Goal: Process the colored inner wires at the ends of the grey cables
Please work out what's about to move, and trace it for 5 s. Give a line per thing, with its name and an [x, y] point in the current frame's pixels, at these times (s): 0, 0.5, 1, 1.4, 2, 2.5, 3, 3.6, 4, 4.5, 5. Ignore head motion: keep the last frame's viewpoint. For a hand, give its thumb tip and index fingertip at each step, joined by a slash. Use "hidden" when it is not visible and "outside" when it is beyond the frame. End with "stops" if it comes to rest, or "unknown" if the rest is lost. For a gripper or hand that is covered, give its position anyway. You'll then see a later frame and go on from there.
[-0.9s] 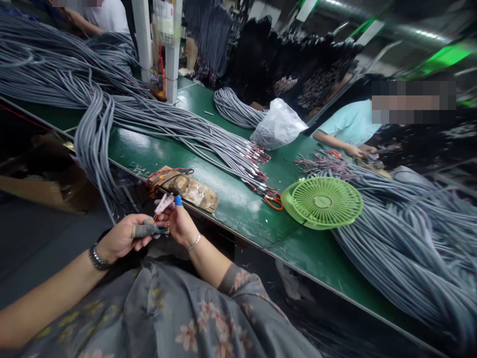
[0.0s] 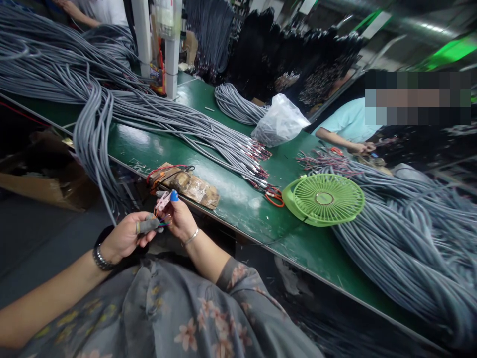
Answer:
left hand: [163, 225]/[154, 230] [162, 228]/[151, 233] [163, 223]/[154, 228] [161, 224]/[150, 232] [154, 221]/[150, 227] [161, 220]/[151, 225] [158, 221]/[149, 225] [160, 224]/[150, 231] [157, 220]/[149, 224] [156, 222]/[150, 226] [159, 229]/[152, 236]
right hand: [166, 180]/[157, 196] [165, 184]/[158, 199] [161, 185]/[160, 201] [167, 184]/[161, 200] [167, 187]/[164, 203] [166, 183]/[159, 196] [166, 183]/[161, 196] [172, 182]/[160, 200] [169, 187]/[163, 203] [165, 183]/[159, 196] [149, 217]/[156, 221]

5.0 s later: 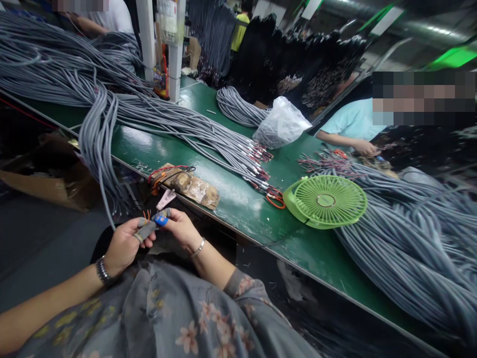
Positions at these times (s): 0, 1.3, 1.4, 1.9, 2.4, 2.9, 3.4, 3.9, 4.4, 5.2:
left hand: [159, 228]/[152, 235] [154, 222]/[147, 227] [155, 223]/[147, 227] [158, 226]/[152, 232] [156, 222]/[149, 227] [157, 225]/[150, 229] [155, 224]/[149, 229] [159, 226]/[151, 235] stops
right hand: [150, 215]/[156, 220] [146, 219]/[160, 223] [147, 219]/[160, 222] [145, 217]/[156, 221] [148, 216]/[158, 222] [149, 217]/[159, 220] [154, 216]/[162, 219] [146, 221]/[161, 213] [148, 219]/[165, 213] [147, 223]/[161, 216]

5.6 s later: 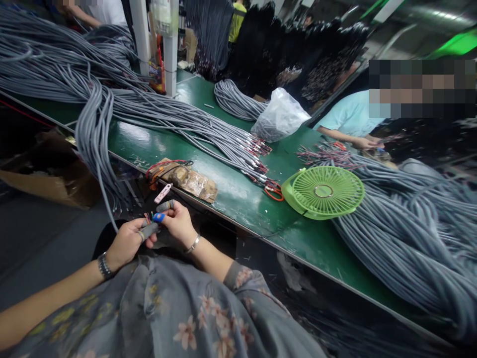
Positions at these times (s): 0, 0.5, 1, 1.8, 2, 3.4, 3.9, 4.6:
grey cable with fanned colored wires: [151, 222] [149, 220] [149, 211] [151, 213] [149, 217] [150, 210] stops
left hand: [157, 229]/[153, 235] [156, 225]/[148, 229] [155, 214]/[150, 222] [161, 219]/[152, 225] [158, 222]/[148, 228] [160, 216]/[152, 219] [158, 217]/[151, 220] [161, 213]/[153, 220]
right hand: [144, 216]/[160, 211] [166, 190]/[165, 204] [164, 182]/[161, 200] [168, 177]/[160, 195] [164, 180]/[160, 195] [164, 178]/[158, 191] [164, 182]/[164, 196] [163, 179]/[159, 190]

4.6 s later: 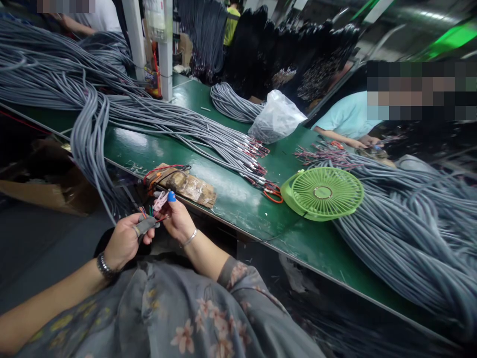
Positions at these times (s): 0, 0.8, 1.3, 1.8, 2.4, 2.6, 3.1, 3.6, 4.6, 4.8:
left hand: [159, 220]/[152, 228] [158, 222]/[149, 229] [153, 221]/[146, 224] [153, 222]/[148, 227] [158, 228]/[151, 237] [159, 231]/[151, 237] [149, 223]/[143, 225] [153, 221]/[147, 226] [150, 226]/[142, 232] [151, 221]/[143, 226]
right hand: [161, 185]/[157, 196] [164, 181]/[157, 201] [161, 187]/[159, 204] [162, 185]/[157, 200] [145, 220]/[156, 222] [144, 217]/[157, 222] [144, 230]/[158, 228] [161, 184]/[158, 202] stops

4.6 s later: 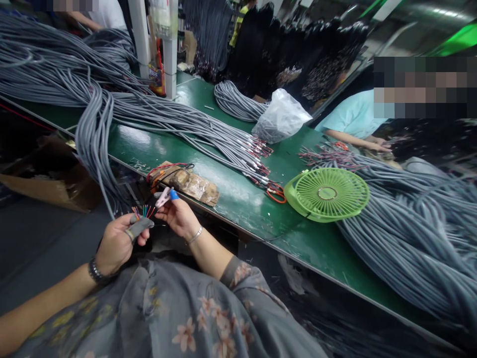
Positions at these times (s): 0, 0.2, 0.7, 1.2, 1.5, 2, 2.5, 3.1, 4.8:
grey cable with fanned colored wires: [143, 219] [144, 214] [147, 213] [143, 215] [145, 212] [144, 215] [135, 208] [144, 211] hidden
left hand: [153, 223]/[145, 229] [154, 218]/[146, 223] [155, 218]/[150, 222] [153, 219]/[145, 224] [155, 216]/[146, 222] [154, 219]/[145, 224] [143, 204]/[140, 203] [144, 210]/[146, 211] [152, 136]/[149, 123]
right hand: [165, 181]/[160, 199] [164, 182]/[158, 199] [164, 180]/[158, 195] [166, 185]/[162, 201] [161, 184]/[158, 198] [173, 180]/[162, 198] [169, 184]/[163, 201] [166, 179]/[160, 198] [204, 173]/[204, 178]

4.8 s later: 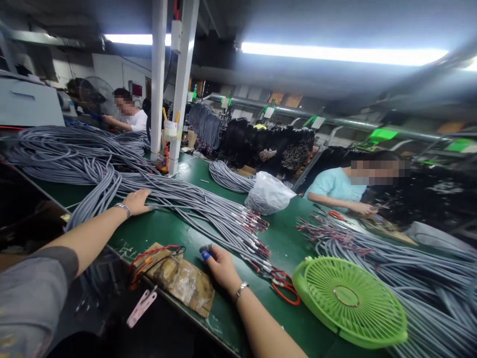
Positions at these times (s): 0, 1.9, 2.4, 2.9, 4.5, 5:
bunch of grey cables: [153, 199] [144, 163] [188, 263] [82, 293] outside outside
left hand: [151, 207]/[152, 194] [146, 163]/[135, 164] [181, 270]/[188, 265] [119, 281]/[101, 300] outside outside
right hand: [199, 253]/[199, 258] [192, 247]/[191, 248] [190, 264]/[186, 252] [192, 270]/[187, 251] outside outside

